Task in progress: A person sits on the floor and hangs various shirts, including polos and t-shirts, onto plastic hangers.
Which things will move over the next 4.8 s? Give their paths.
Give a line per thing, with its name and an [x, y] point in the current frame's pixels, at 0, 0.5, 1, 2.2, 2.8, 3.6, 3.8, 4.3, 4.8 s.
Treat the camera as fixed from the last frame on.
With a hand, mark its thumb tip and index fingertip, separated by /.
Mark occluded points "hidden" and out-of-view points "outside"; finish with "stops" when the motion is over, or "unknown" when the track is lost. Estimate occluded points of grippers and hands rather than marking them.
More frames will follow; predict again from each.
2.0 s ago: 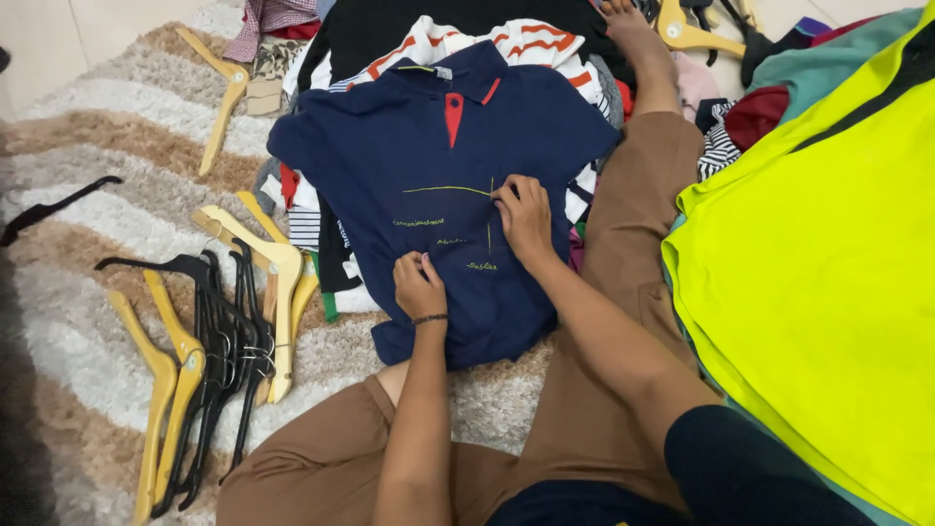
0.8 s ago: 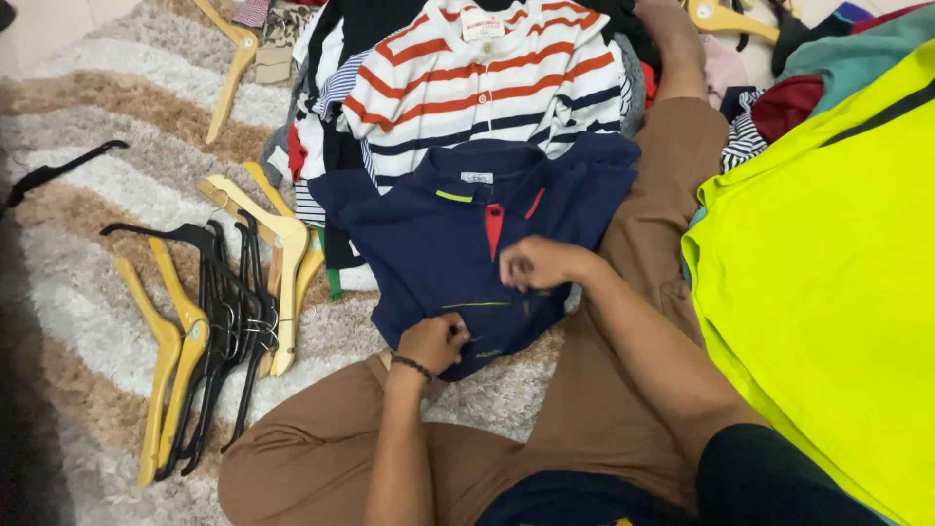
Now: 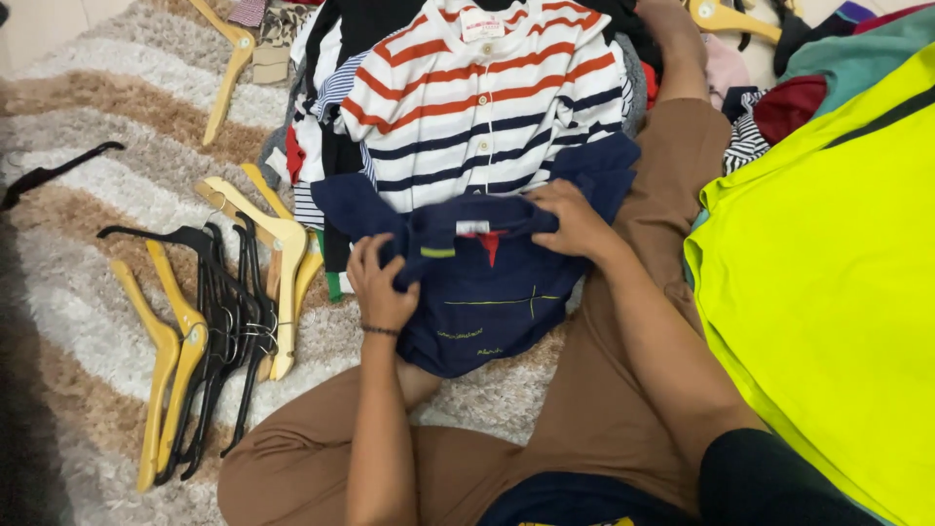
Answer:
navy polo shirt: [482, 278] [472, 230] [479, 247] [477, 233] [492, 273] [495, 274] [486, 295] [494, 305] [498, 313]
left hand: [419, 285]/[407, 268] [368, 223]/[342, 199] [405, 290]/[378, 297] [417, 278]/[410, 283] [389, 313]/[385, 321] [394, 264]/[380, 256] [365, 289]/[366, 286] [461, 272]/[430, 250] [461, 276]/[453, 280]
right hand: [532, 241]/[526, 213] [553, 142]/[553, 111] [560, 223]/[582, 234] [563, 240]/[568, 235] [577, 248]/[574, 268] [564, 212]/[568, 193] [580, 222]/[585, 228] [533, 239]/[546, 186] [563, 245]/[562, 220]

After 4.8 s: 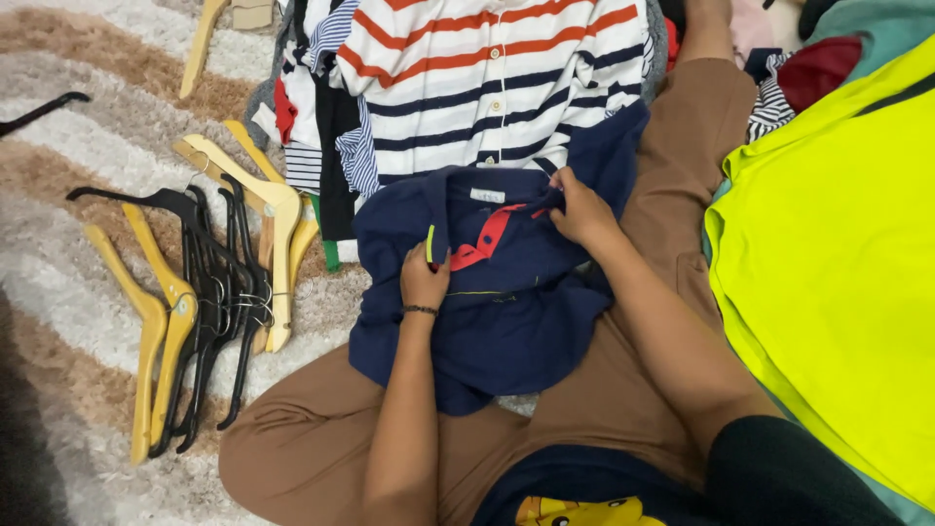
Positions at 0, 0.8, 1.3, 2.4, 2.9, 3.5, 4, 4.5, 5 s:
black plastic hanger: [257, 295] [257, 295] [257, 295] [228, 298] [262, 219] [336, 195] [465, 132] [512, 194] [537, 189]
left hand: [448, 248]/[440, 252] [448, 281]/[436, 278] [351, 279]/[354, 275] [249, 283]/[227, 260] [286, 245]/[290, 235] [348, 238]/[337, 222] [408, 243]/[388, 227] [380, 221]/[389, 236] [371, 220]/[385, 234]
right hand: [555, 214]/[555, 187] [495, 232]/[491, 176] [405, 257]/[388, 230] [298, 286]/[288, 280] [317, 210]/[306, 202] [344, 259]/[341, 234] [479, 159]/[468, 154] [532, 201]/[522, 191] [567, 196]/[561, 194]

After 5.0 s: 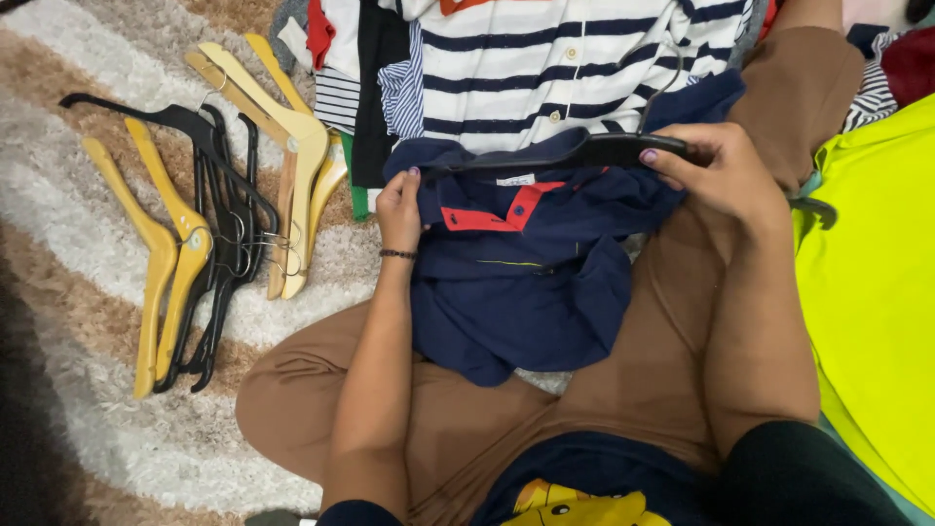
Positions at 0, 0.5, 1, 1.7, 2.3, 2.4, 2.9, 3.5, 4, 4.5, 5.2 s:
navy polo shirt: [526, 260] [524, 259] [524, 258] [506, 268] [501, 253] [501, 253] [507, 255] [507, 257] [510, 259] [508, 253] [507, 244]
black plastic hanger: [621, 150] [632, 149] [587, 151] [518, 181] [525, 155] [524, 155] [534, 157] [528, 161] [486, 139] stops
left hand: [412, 172]/[425, 189] [411, 175]/[421, 192] [420, 174]/[420, 194] [455, 201]/[455, 217] [368, 177]/[336, 154] [362, 174]/[341, 152] [399, 177]/[397, 182] [424, 182]/[396, 155] [410, 180]/[405, 170] stops
right hand: [651, 161]/[643, 158] [660, 158]/[658, 141] [616, 163]/[608, 144] [524, 185]/[517, 169] [549, 154]/[542, 145] [546, 158]/[539, 149] [557, 160]/[554, 149] [537, 166]/[532, 153] [573, 170]/[585, 206] [575, 143]/[587, 146] [647, 118]/[642, 113]

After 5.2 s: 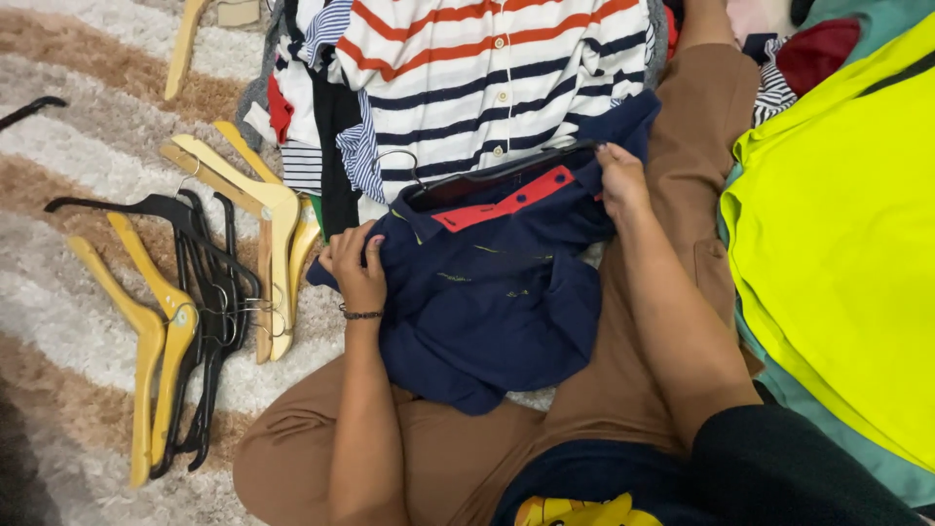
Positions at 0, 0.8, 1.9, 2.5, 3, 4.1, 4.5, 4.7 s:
black plastic hanger: [450, 190] [460, 210] [459, 199] [456, 204] [475, 204] [454, 186] stops
left hand: [380, 230]/[380, 221] [394, 238]/[395, 223] [385, 237]/[381, 222] [385, 238]/[383, 221] [416, 242]/[411, 230] [394, 236]/[396, 228] [393, 235]/[395, 229] [395, 240]/[387, 227]
right hand: [603, 147]/[597, 142] [625, 142]/[616, 138] [613, 142]/[605, 139] [615, 136]/[610, 132] [567, 152]/[573, 150] [486, 305]/[483, 339] [479, 322]/[479, 356] [478, 359]/[482, 391]

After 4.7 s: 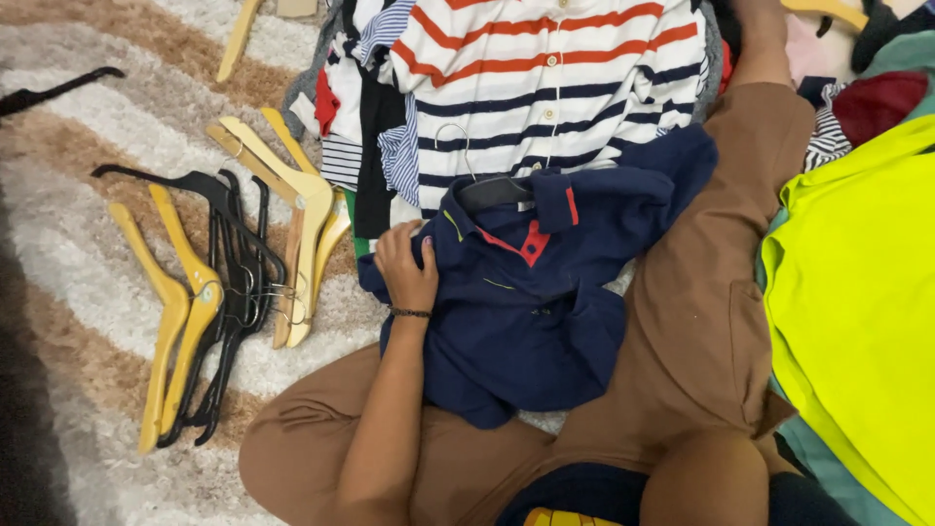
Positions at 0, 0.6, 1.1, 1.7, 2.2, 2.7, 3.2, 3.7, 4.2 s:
black plastic hanger: [494, 191] [514, 189] stops
left hand: [429, 236]/[422, 223] [517, 236]/[504, 248] [526, 254]/[511, 251] [537, 252]/[524, 243] [536, 252]/[528, 241] [533, 251]/[535, 243] stops
right hand: [524, 363]/[520, 395] [552, 257]/[548, 272] [544, 248]/[563, 243] [549, 247]/[551, 235] [547, 243]/[547, 235] [547, 245]/[549, 238] [535, 263]/[546, 241] [547, 256]/[547, 246] [551, 244]/[551, 239]

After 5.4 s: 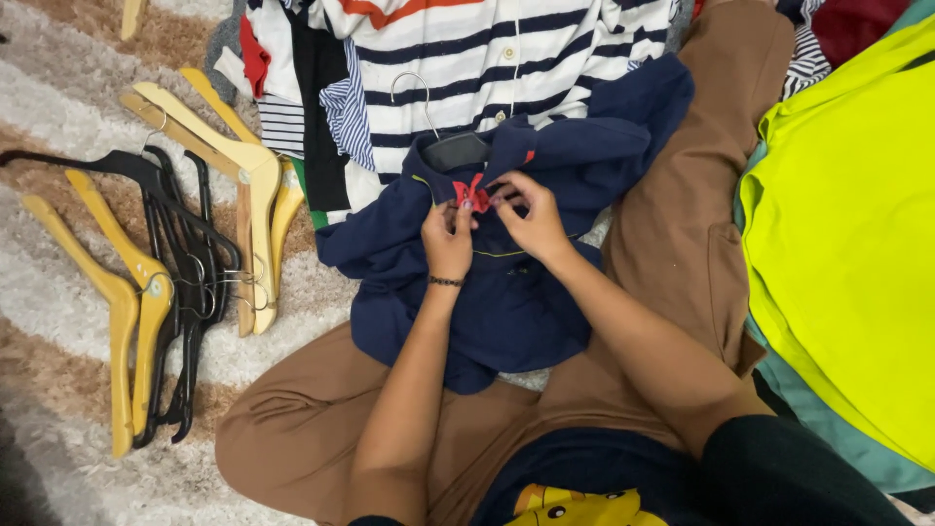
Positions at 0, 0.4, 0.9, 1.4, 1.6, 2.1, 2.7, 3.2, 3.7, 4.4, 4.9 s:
left hand: [469, 202]/[464, 203] [478, 207]/[466, 209] [480, 209]/[460, 206] [473, 204]/[459, 199] [475, 204]/[463, 192] [467, 210]/[464, 196] [470, 209]/[467, 205] [466, 212]/[466, 215] [473, 206]/[468, 206] [472, 206]/[471, 205] [402, 199]/[411, 191]
right hand: [497, 203]/[494, 181] [488, 197]/[487, 185] [483, 187]/[473, 167] [484, 178]/[478, 176] [479, 187]/[473, 183] [480, 194]/[477, 185] [478, 203]/[470, 194] [479, 209]/[467, 197] [490, 204]/[483, 195] [490, 204]/[484, 191] [543, 155]/[528, 143]

